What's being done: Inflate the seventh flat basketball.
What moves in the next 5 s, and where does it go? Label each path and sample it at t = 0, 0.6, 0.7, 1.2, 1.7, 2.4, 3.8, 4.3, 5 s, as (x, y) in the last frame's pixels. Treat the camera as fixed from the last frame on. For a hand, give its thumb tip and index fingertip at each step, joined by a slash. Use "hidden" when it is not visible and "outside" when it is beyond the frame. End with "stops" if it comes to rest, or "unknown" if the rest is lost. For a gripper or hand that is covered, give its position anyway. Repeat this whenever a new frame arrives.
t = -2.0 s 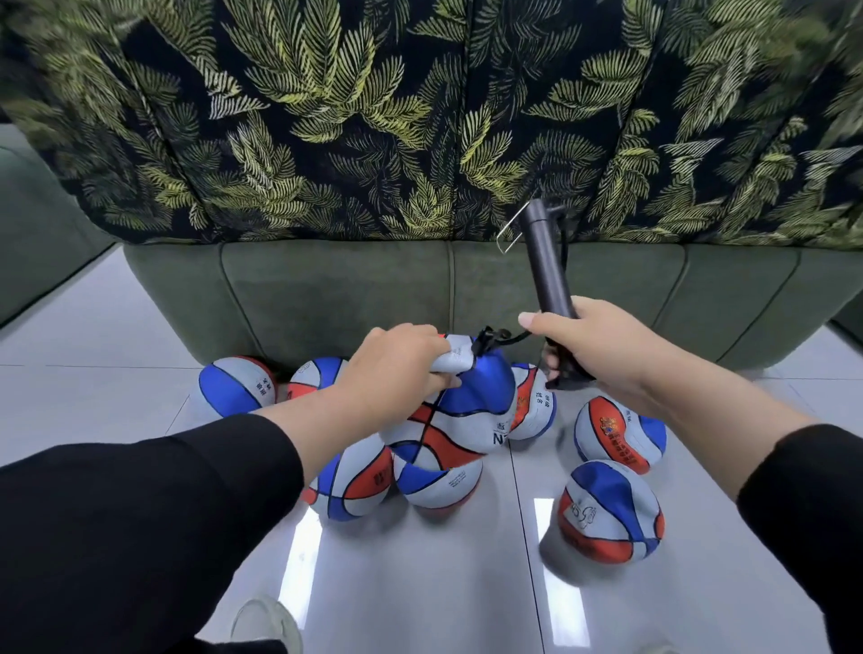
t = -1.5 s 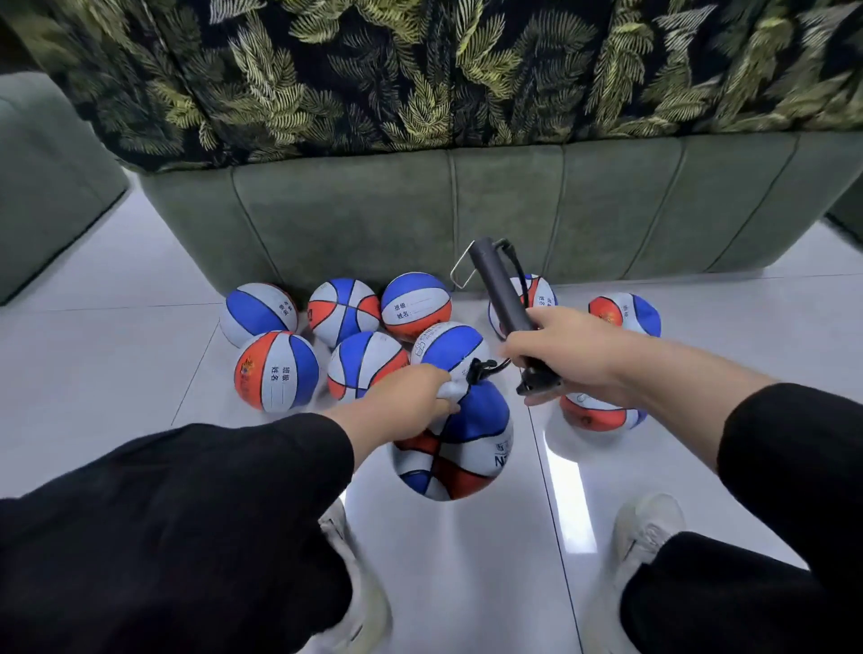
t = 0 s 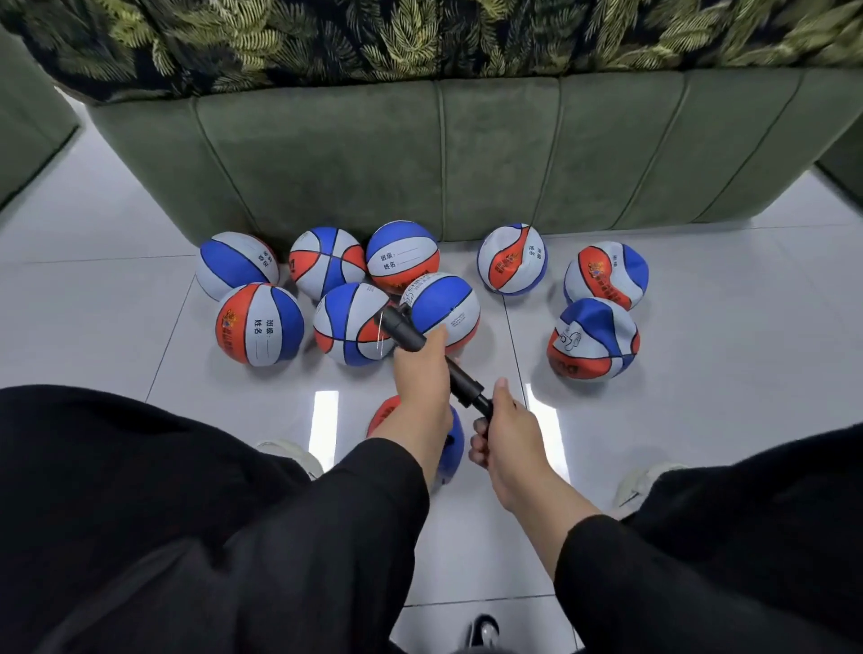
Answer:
black hand air pump: (436, 360) (420, 361) (412, 356) (426, 356) (427, 359) (423, 368) (417, 360) (412, 350) (410, 348)
red, white and blue basketball: (415, 442) (434, 433) (434, 431) (435, 425) (434, 422) (435, 429) (442, 427) (435, 424) (432, 419)
left hand: (442, 329)/(436, 334) (422, 339)/(417, 340) (414, 337)/(410, 339) (430, 340)/(423, 340) (426, 339)/(421, 339) (420, 353)/(415, 355) (413, 338)/(407, 339) (400, 326)/(394, 327) (398, 324)/(393, 325)
right hand: (501, 382)/(475, 408) (494, 368)/(470, 398) (495, 370)/(475, 397) (490, 362)/(468, 387) (491, 357)/(472, 379) (487, 356)/(473, 388) (501, 356)/(479, 380) (511, 349)/(485, 371) (504, 345)/(484, 367)

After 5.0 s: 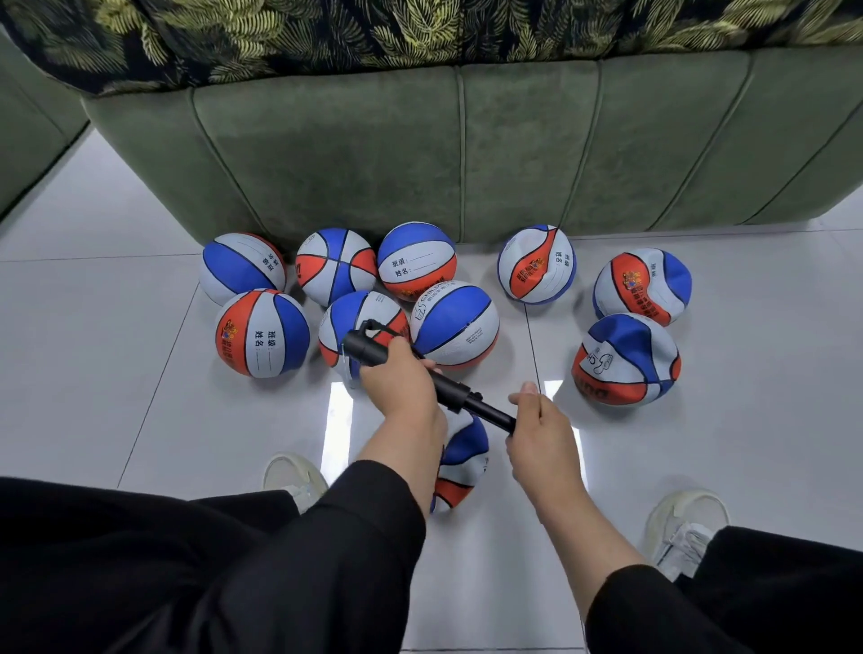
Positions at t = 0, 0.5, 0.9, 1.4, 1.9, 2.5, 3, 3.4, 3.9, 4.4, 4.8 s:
left hand: (405, 349)/(400, 348) (430, 352)/(420, 347) (412, 357)/(408, 356) (416, 345)/(413, 345) (427, 349)/(420, 347) (423, 360)/(418, 358) (413, 353)/(413, 356) (423, 348)/(419, 348) (426, 359)/(421, 357) (404, 342)/(404, 342) (431, 355)/(427, 354)
right hand: (526, 380)/(502, 403) (515, 370)/(489, 395) (532, 378)/(505, 395) (535, 376)/(507, 395) (513, 364)/(492, 389) (501, 373)/(487, 410) (537, 375)/(512, 399) (515, 367)/(492, 395) (525, 373)/(499, 398) (535, 366)/(510, 394) (525, 367)/(499, 396)

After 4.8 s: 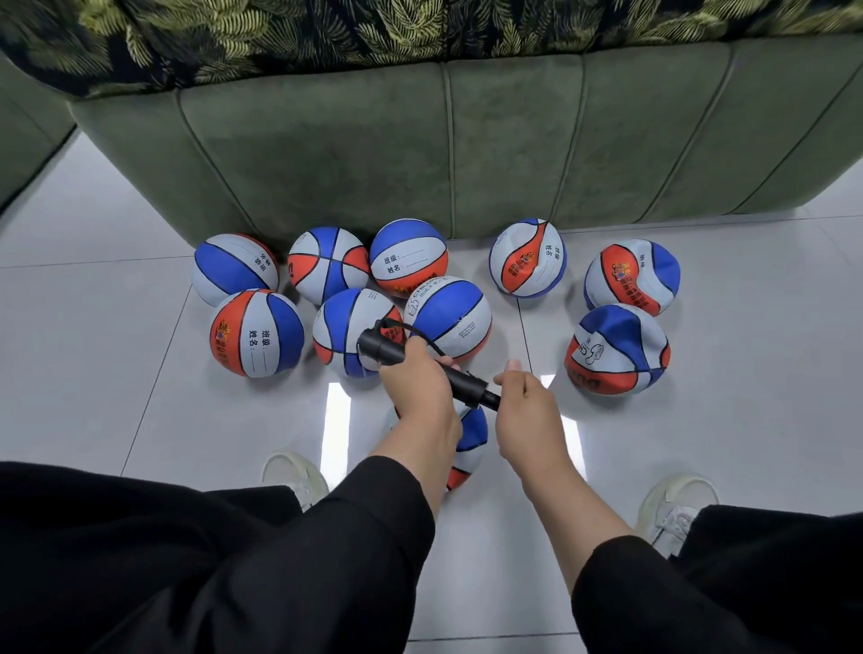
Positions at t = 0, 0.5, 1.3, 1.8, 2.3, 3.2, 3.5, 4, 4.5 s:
left hand: (423, 348)/(420, 347) (407, 333)/(403, 333) (396, 332)/(393, 335) (427, 342)/(423, 339) (415, 345)/(410, 344) (427, 342)/(426, 339) (413, 332)/(412, 333) (423, 335)/(417, 336) (411, 337)/(409, 339)
right hand: (515, 358)/(491, 387) (524, 345)/(500, 374) (533, 349)/(510, 380) (517, 350)/(493, 378) (523, 355)/(499, 382) (515, 354)/(491, 385) (521, 345)/(499, 379) (512, 347)/(486, 374) (528, 354)/(501, 381)

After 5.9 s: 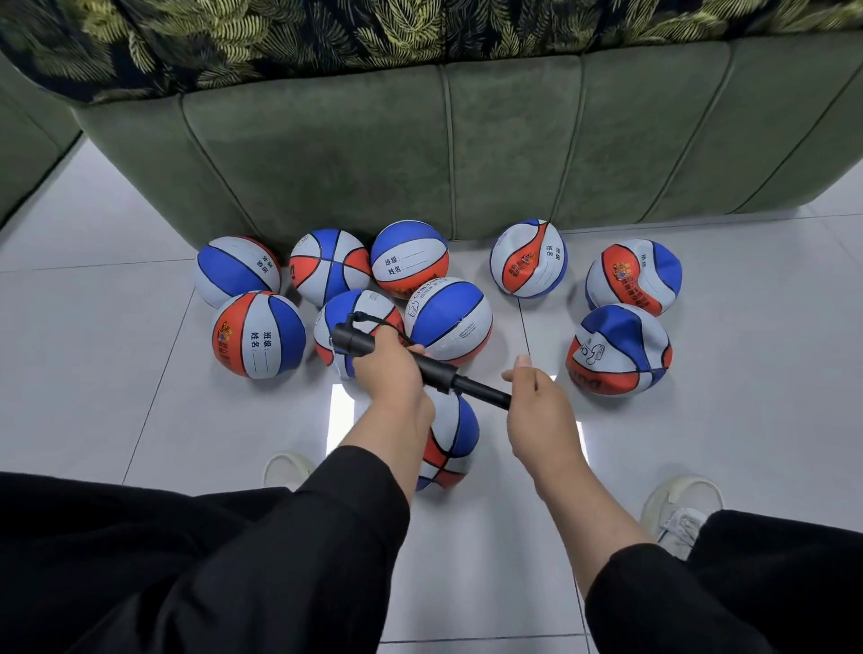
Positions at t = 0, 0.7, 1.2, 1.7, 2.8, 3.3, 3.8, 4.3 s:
left hand: (396, 335)/(396, 337) (384, 328)/(383, 331) (426, 336)/(424, 336) (408, 335)/(408, 337) (419, 346)/(418, 344) (393, 333)/(395, 335) (417, 335)/(416, 337) (416, 337)/(415, 337)

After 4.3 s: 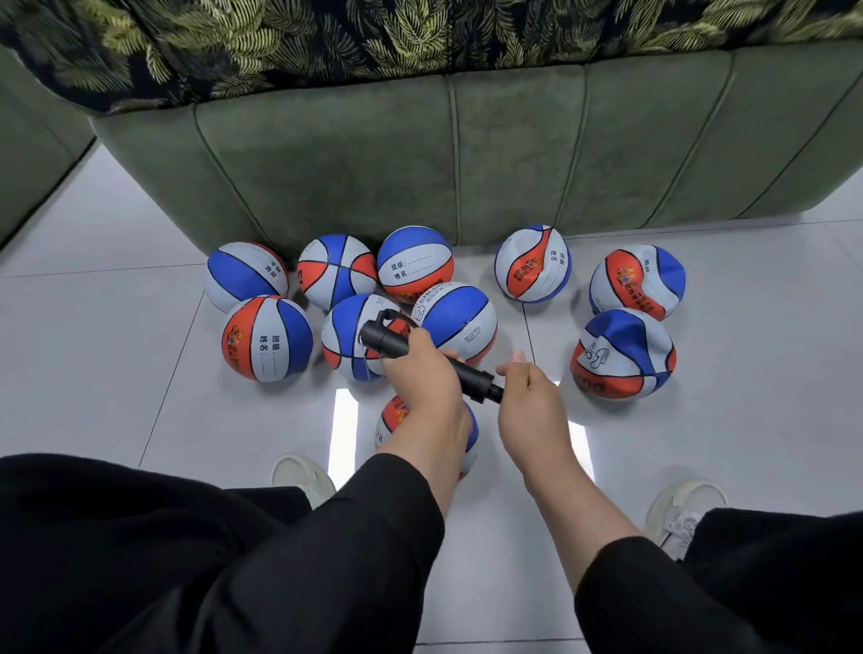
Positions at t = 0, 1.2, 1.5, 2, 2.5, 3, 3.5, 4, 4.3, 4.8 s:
black hand air pump: (430, 361) (421, 366) (421, 365) (427, 360) (419, 372) (414, 366) (422, 361) (436, 348) (460, 327) (499, 357)
red, white and blue basketball: (427, 433) (431, 444) (428, 437) (432, 441) (417, 430) (414, 441) (405, 428) (415, 428) (416, 429) (427, 413)
left hand: (424, 339)/(422, 339) (404, 338)/(404, 337) (405, 338)/(407, 338) (416, 334)/(414, 335) (408, 346)/(409, 345) (392, 336)/(392, 336) (414, 340)/(414, 338) (434, 310)/(434, 326) (435, 291)/(466, 327) (439, 442)/(413, 381)
right hand: (523, 353)/(497, 378) (530, 353)/(511, 386) (534, 350)/(508, 376) (524, 349)/(502, 382) (524, 350)/(500, 378) (531, 352)/(509, 386) (510, 340)/(486, 368) (461, 386)/(463, 401) (463, 377)/(468, 374) (497, 396)/(498, 392)

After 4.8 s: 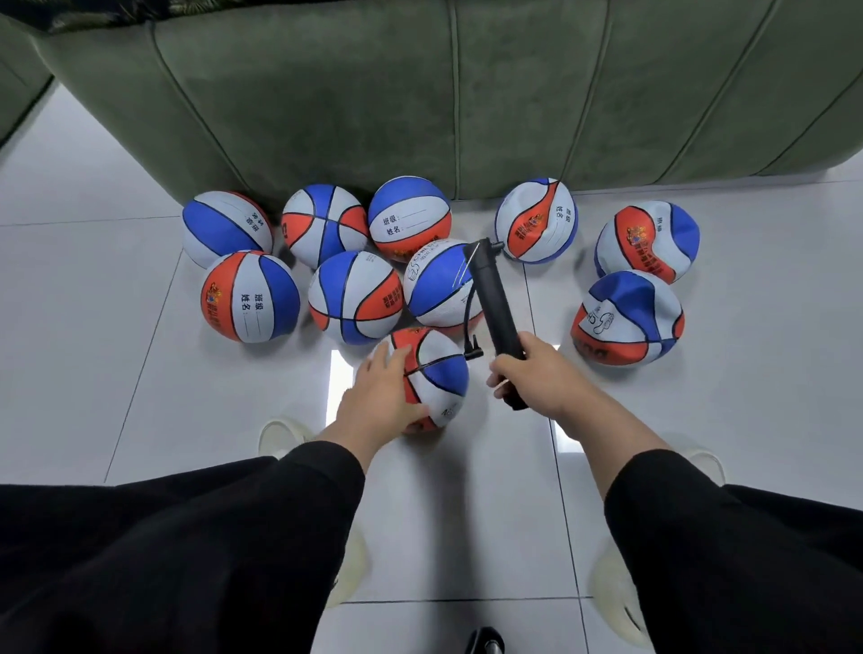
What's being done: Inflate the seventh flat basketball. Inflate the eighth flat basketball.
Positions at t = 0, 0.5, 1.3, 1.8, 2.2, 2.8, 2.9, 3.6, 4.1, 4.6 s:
black hand air pump: (498, 321) (476, 336) (453, 359) (420, 350) (413, 331) (418, 304) (413, 304) (472, 299) (571, 363) (603, 427)
red, white and blue basketball: (419, 379) (401, 389) (387, 394) (376, 399) (375, 405) (317, 393) (306, 389) (277, 381) stops
left hand: (431, 408)/(405, 345) (422, 406)/(388, 339) (427, 415)/(391, 340) (405, 424)/(373, 348) (392, 431)/(366, 355) (328, 389)/(288, 359) (320, 380)/(286, 357) (397, 314)/(393, 294) (521, 363)/(515, 357) (595, 380)/(583, 381)
right hand: (495, 362)/(496, 358) (462, 364)/(473, 365) (415, 396)/(423, 404) (407, 396)/(412, 395) (407, 383)/(411, 385) (384, 351)/(392, 356) (378, 352)/(387, 357) (421, 333)/(423, 336) (527, 359)/(524, 371) (576, 421)/(572, 385)

